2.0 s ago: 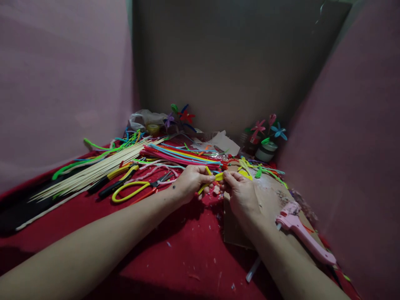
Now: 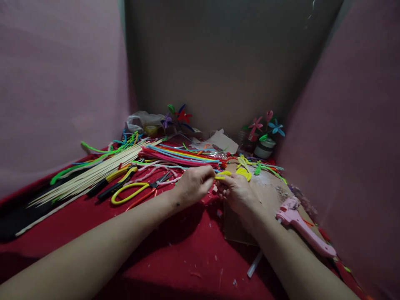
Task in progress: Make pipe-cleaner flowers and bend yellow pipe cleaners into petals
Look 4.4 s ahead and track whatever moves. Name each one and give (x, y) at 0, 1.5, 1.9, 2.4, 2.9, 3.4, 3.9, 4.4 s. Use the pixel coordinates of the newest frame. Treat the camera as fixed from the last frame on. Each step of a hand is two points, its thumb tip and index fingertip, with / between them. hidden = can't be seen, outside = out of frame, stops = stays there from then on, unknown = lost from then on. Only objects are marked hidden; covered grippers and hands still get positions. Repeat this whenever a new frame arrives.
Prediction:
left hand: (214, 179)/(215, 184) (215, 182)/(212, 190) (218, 185)/(215, 193) (222, 181)/(217, 187) (217, 182)/(213, 188) (217, 181)/(216, 186) (219, 182)/(215, 185) (217, 179)/(212, 183)
right hand: (216, 177)/(218, 181) (219, 178)/(219, 182) (217, 174)/(219, 180) (221, 170)/(221, 177) (217, 173)/(219, 181) (219, 173)/(220, 180) (217, 172)/(220, 180) (224, 166)/(220, 174)

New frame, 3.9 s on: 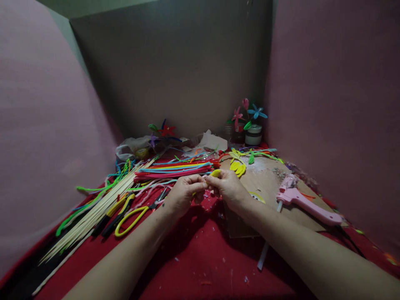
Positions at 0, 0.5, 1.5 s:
yellow pipe cleaner: (214, 173) (208, 176) (203, 168)
right hand: (204, 177)/(210, 184) (208, 169)/(208, 178) (215, 165)/(211, 179)

